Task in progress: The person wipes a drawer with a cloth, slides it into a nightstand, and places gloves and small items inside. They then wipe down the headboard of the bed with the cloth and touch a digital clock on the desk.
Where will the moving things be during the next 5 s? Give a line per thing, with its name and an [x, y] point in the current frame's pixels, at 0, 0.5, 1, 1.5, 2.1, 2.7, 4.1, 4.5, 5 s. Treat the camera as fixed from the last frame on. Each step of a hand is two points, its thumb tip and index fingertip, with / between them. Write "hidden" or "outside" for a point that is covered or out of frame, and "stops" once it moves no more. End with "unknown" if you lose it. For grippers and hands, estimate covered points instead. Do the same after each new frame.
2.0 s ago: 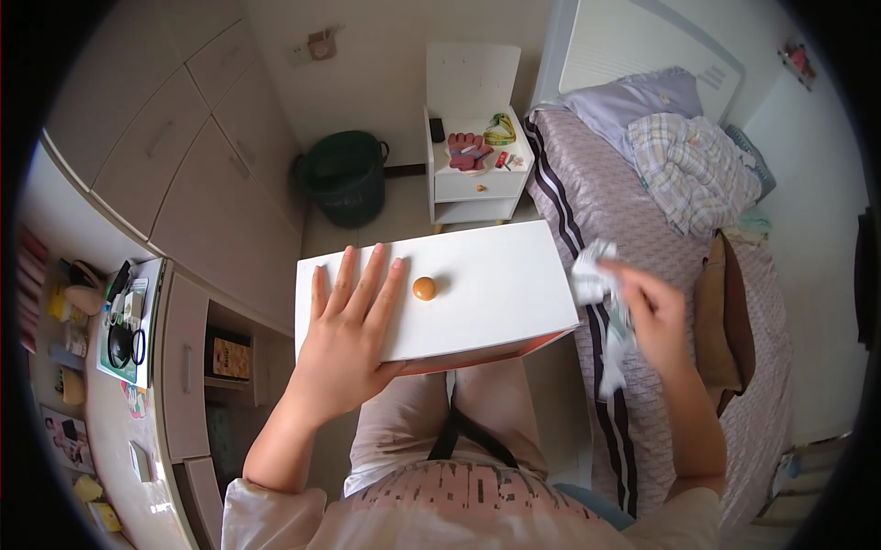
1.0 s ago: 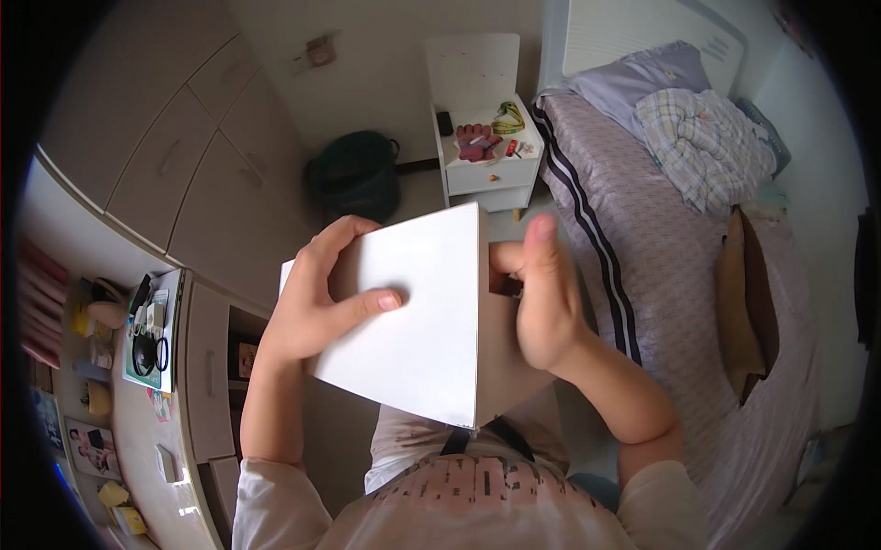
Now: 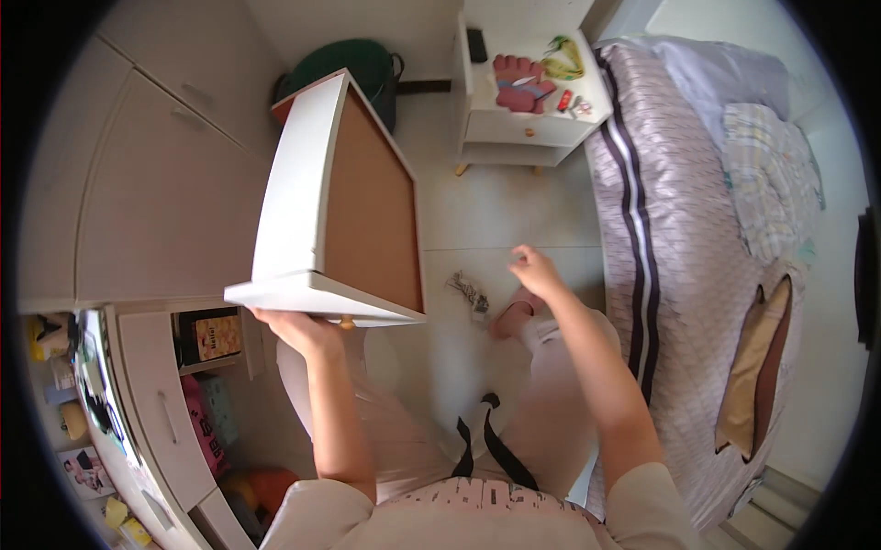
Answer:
white drawer with wooden knob: [337, 206] [357, 239] [464, 214] [500, 418] [536, 409] [538, 425] [518, 385] [523, 412] [516, 396]
white wiping cloth: [471, 294] [470, 295] [577, 206] outside outside outside [669, 511] [683, 502] [552, 548]
left hand: [249, 295]/[254, 276] [296, 308]/[311, 292] [297, 295]/[352, 323] [326, 373]/[381, 389] [355, 377]/[422, 376] [390, 390]/[430, 381] [341, 361]/[406, 376] [347, 393]/[387, 414] [337, 374]/[398, 391]
right hand: [506, 267]/[512, 252] [468, 311]/[474, 299] [610, 228]/[609, 203] outside [449, 547]/outside [425, 528]/[387, 528] [680, 403]/[675, 401] [684, 371]/[684, 370] [560, 448]/[556, 445]

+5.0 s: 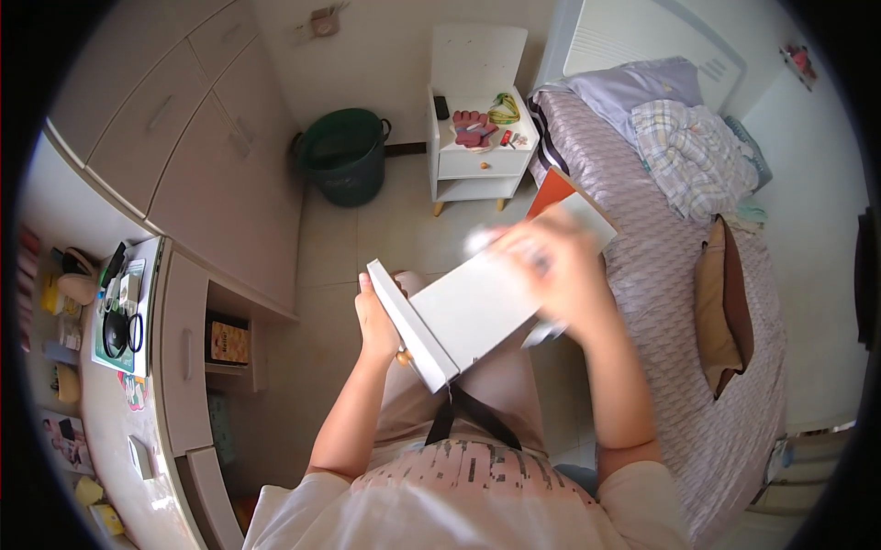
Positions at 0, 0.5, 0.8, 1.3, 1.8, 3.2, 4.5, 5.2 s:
white drawer with wooden knob: [485, 291] [516, 273] [518, 297] [503, 307] [529, 290] [499, 280] [516, 289] [518, 294]
white wiping cloth: [496, 247] [398, 316] [452, 378] [580, 233] [613, 291] [488, 241] [406, 281] [436, 290]
left hand: [358, 272]/[399, 298] [366, 272]/[408, 300] [368, 283]/[391, 322] [372, 282]/[399, 270] [504, 343]/[495, 258] [426, 345]/[415, 273] [421, 381]/[416, 293] [422, 386]/[420, 290]
right hand: [504, 257]/[498, 248] [434, 339]/[409, 327] [489, 377]/[479, 384] [584, 235]/[584, 229] [620, 292]/[618, 287] [516, 261]/[507, 237] [387, 314]/[361, 268] [434, 332]/[403, 301]

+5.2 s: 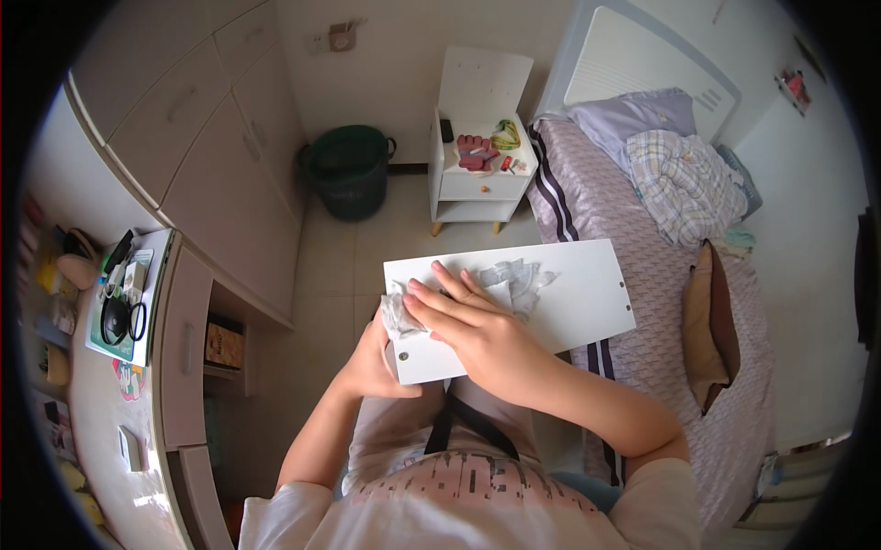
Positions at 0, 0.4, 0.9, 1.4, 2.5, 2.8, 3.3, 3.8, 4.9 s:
white drawer with wooden knob: [512, 305] [511, 305] [511, 307] [515, 306] [506, 306] [500, 306] [498, 322] [518, 319] [523, 339]
white wiping cloth: [440, 297] [463, 392] [396, 370] [440, 364] [483, 306] [495, 320] [511, 268] [519, 283] [578, 323]
left hand: [420, 391]/[421, 299] [440, 382]/[439, 300] [436, 385]/[425, 296] [431, 381]/[433, 288] [417, 380]/[424, 291] [417, 379]/[417, 290] [416, 399]/[410, 299] [479, 271]/[459, 255] [485, 296]/[456, 292]
right hand: [437, 337]/[410, 306] [497, 379]/[474, 373] [421, 360]/[399, 355] [469, 359]/[446, 356] [506, 295]/[486, 296] [514, 319]/[498, 315] [535, 259]/[520, 250] [546, 280]/[534, 271] [596, 321]/[587, 314]

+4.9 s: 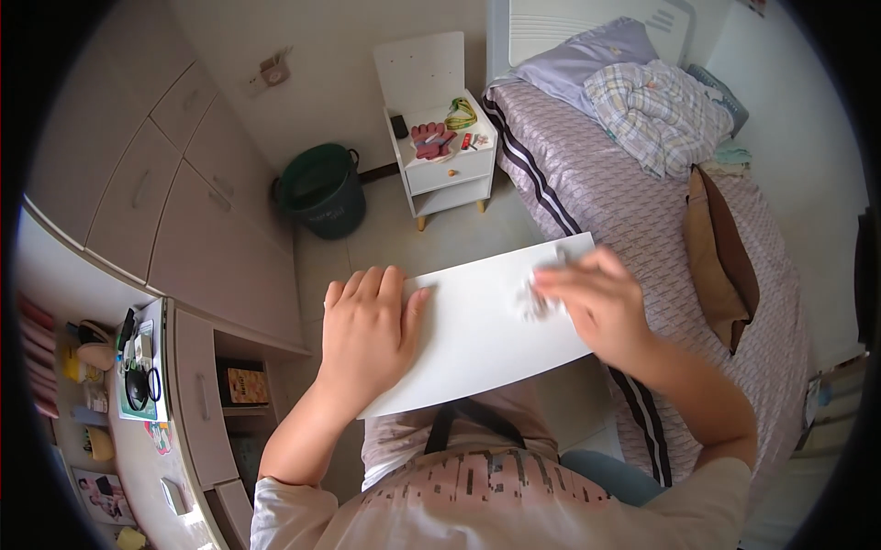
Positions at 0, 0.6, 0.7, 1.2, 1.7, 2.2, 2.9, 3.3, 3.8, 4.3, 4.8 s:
white drawer with wooden knob: [475, 327] [492, 309] [493, 315] [495, 307] [483, 353] [453, 281] [467, 257] [457, 258] [453, 265] [453, 257] [453, 257]
white wiping cloth: [537, 297] [577, 331] [582, 351] [597, 324] [625, 351] [589, 264] [523, 302] [517, 262] [509, 289] [464, 205] [419, 223]
left hand: [423, 292]/[395, 294] [415, 274]/[392, 284] [418, 279]/[395, 286] [415, 269]/[394, 279] [380, 313]/[377, 343] [355, 255]/[367, 276] [423, 264]/[424, 256] [418, 278]/[413, 282] [418, 281]/[409, 277] [416, 219]/[398, 207] [410, 214]/[403, 213]
right hand: [560, 290]/[542, 285] [587, 329]/[575, 324] [592, 342]/[582, 341] [612, 310]/[601, 307] [614, 331]/[599, 326] [543, 259]/[550, 246] [505, 280]/[512, 270] [493, 251]/[492, 238] [490, 272]/[490, 249] [473, 205]/[471, 198] [425, 222]/[421, 218]

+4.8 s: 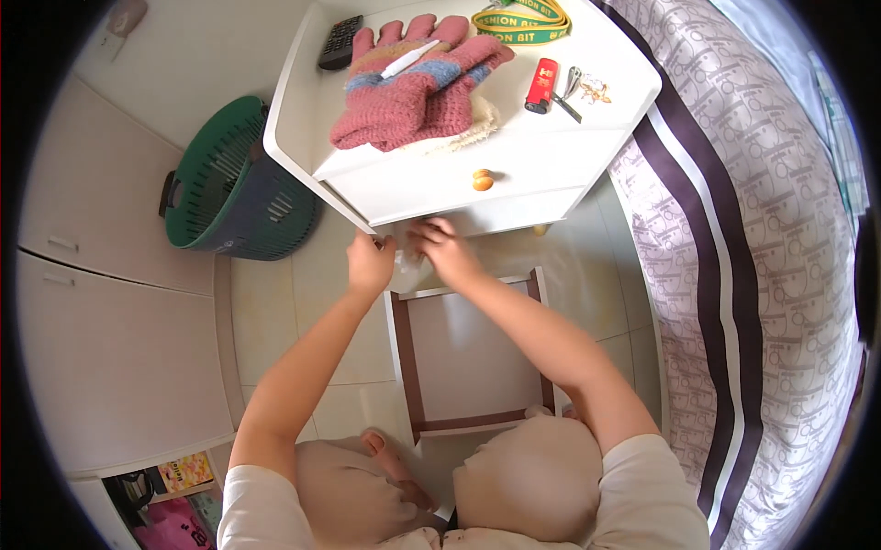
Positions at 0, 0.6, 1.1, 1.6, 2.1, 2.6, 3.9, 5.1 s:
white wiping cloth: [410, 252] [460, 228] [497, 209] hidden hidden hidden [466, 237] hidden
left hand: [390, 239]/[377, 233] [387, 244]/[380, 244] [381, 240]/[375, 228] [377, 241]/[371, 226] [378, 236]/[372, 219] [385, 240]/[378, 223] [383, 232]/[375, 220] [403, 329]/[430, 272]
right hand: [422, 252]/[415, 240] [462, 225]/[456, 220] [501, 188]/[502, 178] [371, 171]/[373, 162] [507, 162]/[512, 148] [521, 158]/[522, 148] [472, 225]/[470, 209] [562, 383]/[548, 383]

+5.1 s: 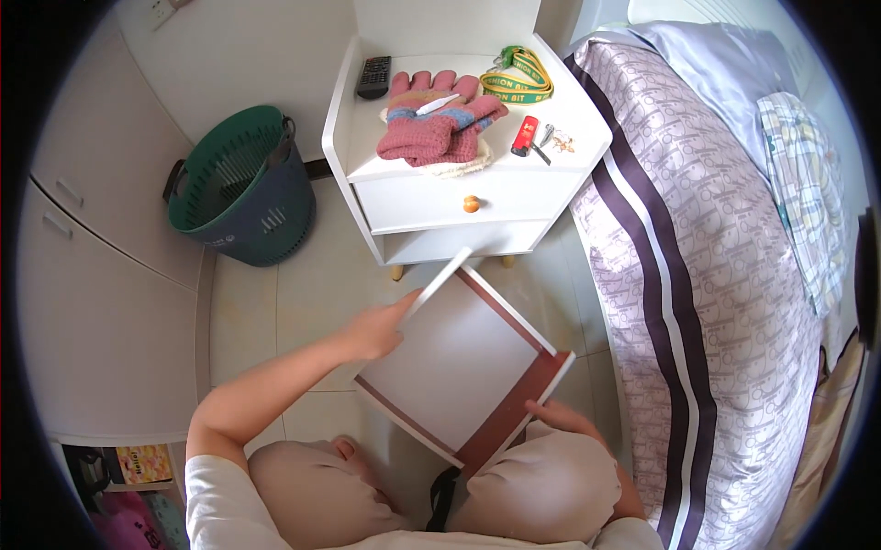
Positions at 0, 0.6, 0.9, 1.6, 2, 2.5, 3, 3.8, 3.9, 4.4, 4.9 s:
white drawer with wooden knob: [461, 364] [495, 336] [495, 332] [474, 311] [482, 303] [478, 313] [479, 311] [456, 319] [461, 316] [459, 318] [469, 330]
white wiping cloth: hidden [559, 424] [564, 420] [544, 410] [560, 391] [602, 380] [610, 383] [619, 390] [622, 386] [617, 392] [621, 395]
left hand: [392, 332]/[420, 285] [460, 269]/[480, 238] [401, 350]/[348, 290] [414, 331]/[400, 288] [408, 320]/[411, 283] [401, 333]/[406, 292] [398, 319]/[405, 294] [391, 289]/[410, 296] [390, 275]/[413, 294] [387, 283]/[414, 297] [384, 295]/[401, 299]
right hand: [531, 394]/[517, 398] [544, 397]/[529, 412] [551, 387]/[537, 400] [534, 353]/[523, 385] [555, 329]/[536, 357] [571, 385]/[592, 338] [592, 364]/[608, 341] [604, 350]/[629, 331] [607, 344]/[628, 321] [603, 357]/[619, 335] [601, 368]/[619, 358]

